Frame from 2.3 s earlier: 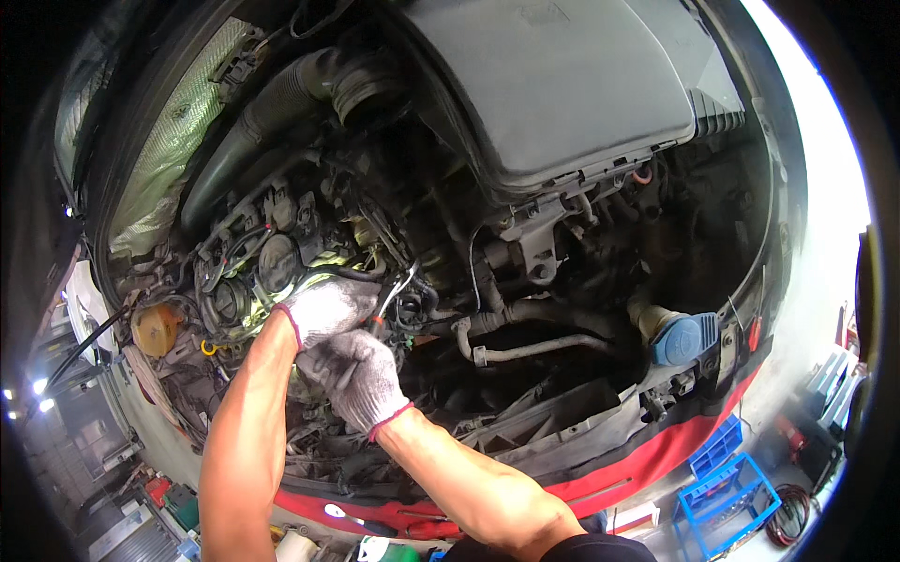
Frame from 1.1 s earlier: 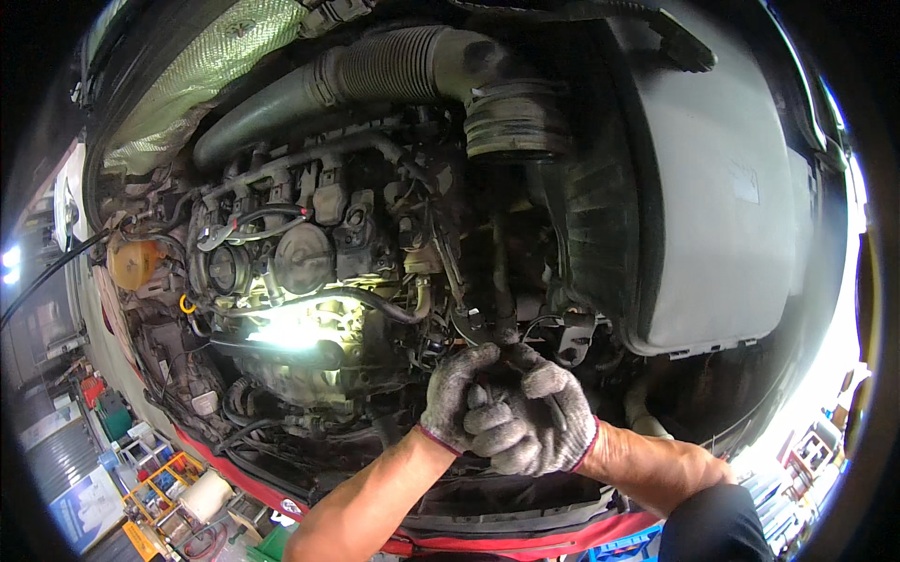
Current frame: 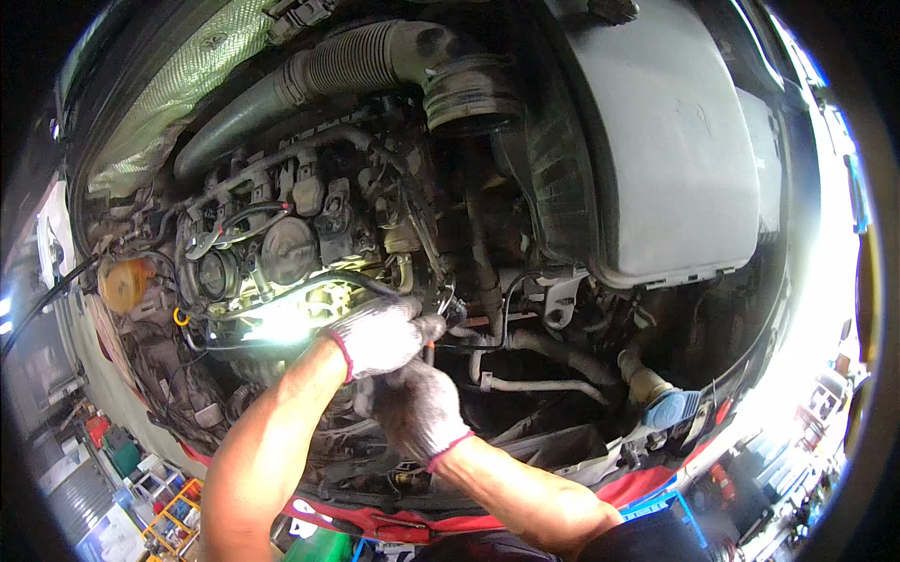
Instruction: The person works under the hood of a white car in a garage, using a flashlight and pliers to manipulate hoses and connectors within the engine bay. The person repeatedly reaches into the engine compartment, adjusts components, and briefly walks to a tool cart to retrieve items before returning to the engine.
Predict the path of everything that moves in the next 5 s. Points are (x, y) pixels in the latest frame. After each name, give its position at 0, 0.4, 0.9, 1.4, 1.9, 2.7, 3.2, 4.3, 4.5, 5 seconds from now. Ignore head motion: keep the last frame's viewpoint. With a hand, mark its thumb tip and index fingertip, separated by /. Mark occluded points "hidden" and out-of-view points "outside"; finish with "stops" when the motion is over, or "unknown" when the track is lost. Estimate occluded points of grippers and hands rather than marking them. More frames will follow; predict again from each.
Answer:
slip-joint pliers with red and grey handles: (437, 326) (433, 301) (449, 345) (458, 338) (410, 331) (478, 325) (441, 336) (468, 300) (484, 302) (432, 334)
left hand: (431, 335)/(419, 320) (426, 329)/(403, 311) (435, 319)/(440, 331) (442, 320)/(443, 325) (354, 363)/(339, 346) (551, 364)/(500, 338) (418, 379)/(406, 345) (563, 355)/(541, 312) (589, 332)/(567, 293) (435, 393)/(397, 358)
right hand: (395, 365)/(378, 352) (387, 330)/(366, 316) (453, 377)/(400, 360) (476, 359)/(434, 347) (360, 333)/(358, 322) (532, 320)/(484, 332) (440, 357)/(422, 359) (536, 301)/(512, 310) (550, 302)/(523, 312) (448, 363)/(417, 370)

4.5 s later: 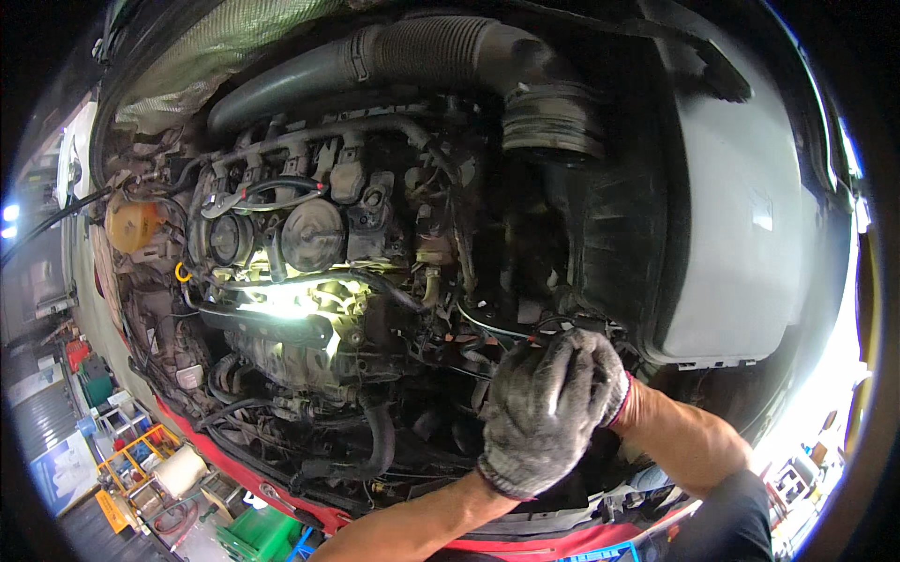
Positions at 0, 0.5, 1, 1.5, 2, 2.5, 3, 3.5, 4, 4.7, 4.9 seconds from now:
slip-joint pliers with red and grey handles: (506, 334) (448, 358) (439, 323) (492, 339) (485, 337) (492, 470) (493, 537) stops
left hand: (604, 389)/(594, 348) (438, 419)/(408, 375) (338, 350)/(330, 323) (571, 401)/(585, 359) (593, 392)/(598, 344) (369, 495)/(395, 457) (491, 303)/(458, 298) (498, 298)/(455, 296) (485, 256)/(457, 279) (459, 278)/(455, 285) (491, 275)/(482, 290)
right hand: (570, 348)/(541, 351) (457, 389)/(423, 389) (370, 325)/(370, 321) (545, 374)/(520, 377) (583, 339)/(552, 350) (476, 550)/(448, 503) (526, 544)/(529, 527) stops

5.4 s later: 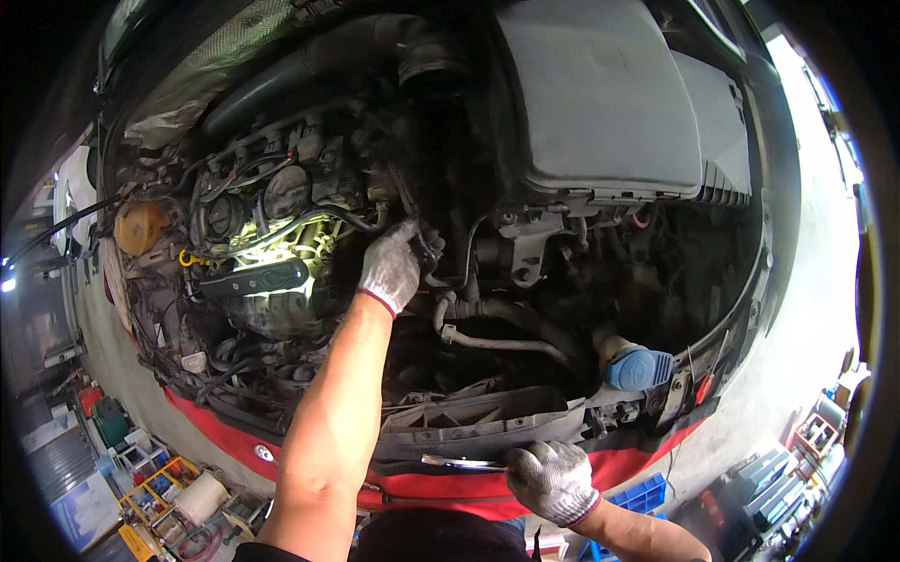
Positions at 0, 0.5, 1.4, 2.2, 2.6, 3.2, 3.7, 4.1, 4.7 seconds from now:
slip-joint pliers with red and grey handles: (470, 464) (474, 455) (477, 464) (489, 457) stops
small red-handled screwdriver: (706, 385) (706, 385) (706, 385) (706, 385) (706, 385) (706, 385) (706, 385) (706, 385) (706, 336)
left hand: (409, 224)/(418, 222) (414, 196)/(426, 201) (239, 462)/(244, 462) (237, 405)/(251, 408) (227, 405)/(237, 402) (276, 448)/(272, 444) (456, 507)/(448, 491) (462, 461)/(448, 448) (453, 485)/(452, 478)
right hand: (516, 471)/(514, 461) (510, 467)/(515, 452) (462, 501)/(463, 497) (605, 507)/(598, 518) (541, 543)/(535, 541) (519, 548)/(512, 550) (517, 546)/(513, 546) (570, 527)/(565, 522) (695, 351)/(701, 352)

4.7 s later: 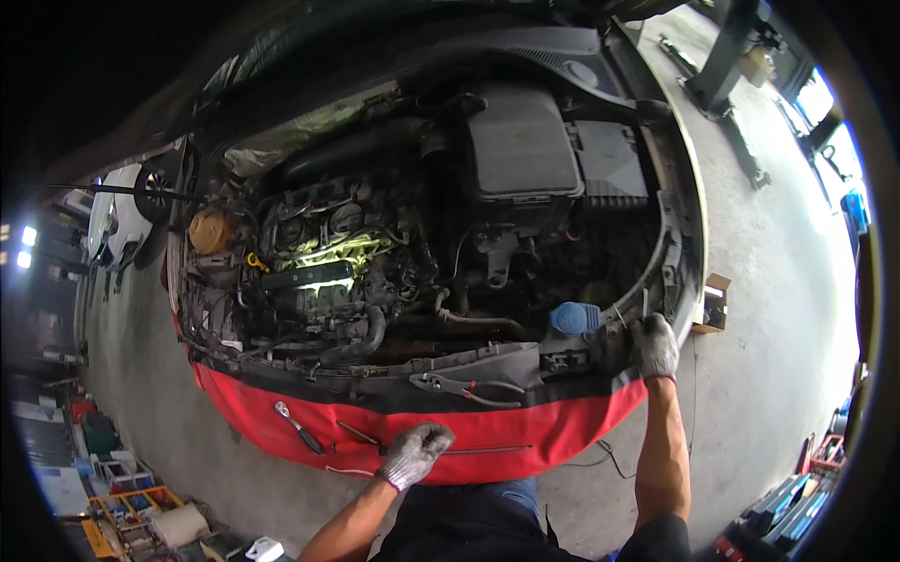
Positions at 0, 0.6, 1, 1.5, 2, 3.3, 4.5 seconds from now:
small red-handled screwdriver: (647, 312) (433, 212) (433, 239) (434, 245) (435, 246) (433, 245) (447, 249)
left hand: (446, 434)/(446, 433) (443, 261)/(429, 266) (451, 260)/(435, 275) (453, 260)/(447, 271) (453, 260)/(446, 262) (456, 261)/(456, 266) (456, 254)/(452, 255)
right hand: (639, 323)/(648, 327) (461, 214)/(446, 207) (450, 230)/(456, 234) (451, 234)/(457, 237) (450, 242)/(457, 241) (446, 236)/(454, 236) (455, 236)/(462, 234)

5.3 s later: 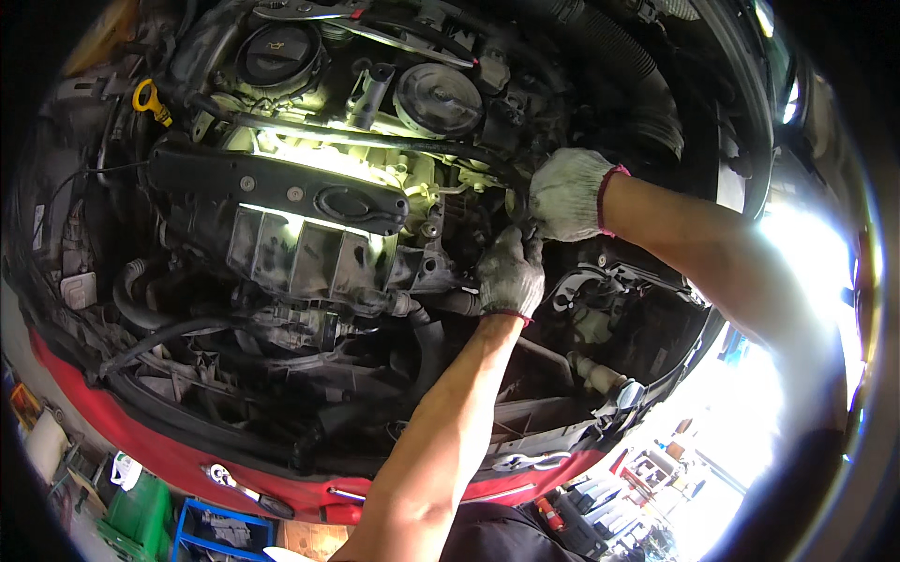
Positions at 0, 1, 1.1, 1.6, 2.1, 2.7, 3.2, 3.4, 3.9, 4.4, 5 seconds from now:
small red-handled screwdriver: (532, 230) (526, 206) (523, 212) (539, 219) (539, 224) (538, 226) (533, 227) (531, 225) (542, 232) (528, 235) (515, 227)
left hand: (536, 243)/(527, 227) (515, 214)/(516, 221) (514, 215)/(515, 225) (508, 224)/(511, 230) (527, 235)/(525, 236) (526, 230)/(521, 229) (523, 234)/(516, 232) (529, 235)/(519, 233) (532, 234)/(520, 230) (518, 236)/(516, 239) (510, 240)/(507, 246)
right hand: (559, 219)/(561, 214) (526, 135)/(505, 142) (521, 135)/(500, 145) (543, 164)/(531, 162) (557, 223)/(567, 230) (567, 225)/(568, 223) (549, 230)/(560, 240) (553, 223)/(560, 226) (547, 226)/(561, 229) (541, 241)/(552, 235) (536, 232)/(534, 231)

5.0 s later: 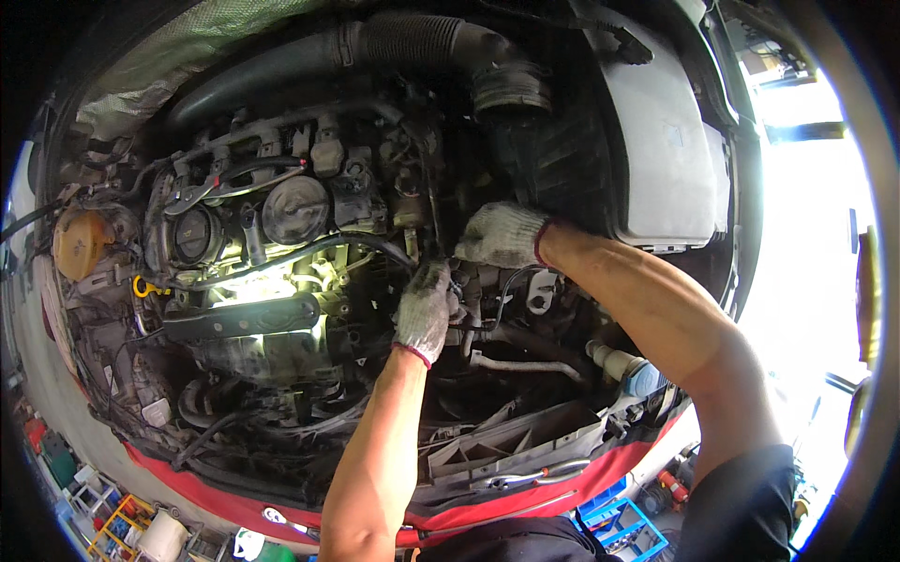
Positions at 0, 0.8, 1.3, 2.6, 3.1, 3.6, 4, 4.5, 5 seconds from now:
small red-handled screwdriver: (454, 257) (458, 255) (452, 256) (460, 249) (482, 249) (457, 256) (468, 255) (460, 258) hidden
left hand: (454, 271)/(458, 276) (478, 274)/(460, 269) (477, 274)/(456, 270) (478, 274)/(474, 270) (478, 273)/(469, 266) (474, 268)/(462, 271) (481, 258)/(469, 255) (482, 259)/(479, 251) (484, 257)/(474, 247)
right hand: (473, 253)/(479, 250) (482, 241)/(489, 240) (464, 249)/(477, 236) (474, 232)/(469, 228) (486, 254)/(485, 244) (472, 255)/(480, 256) (475, 260)/(484, 268) (484, 255)/(483, 250) (473, 250)/(491, 240)

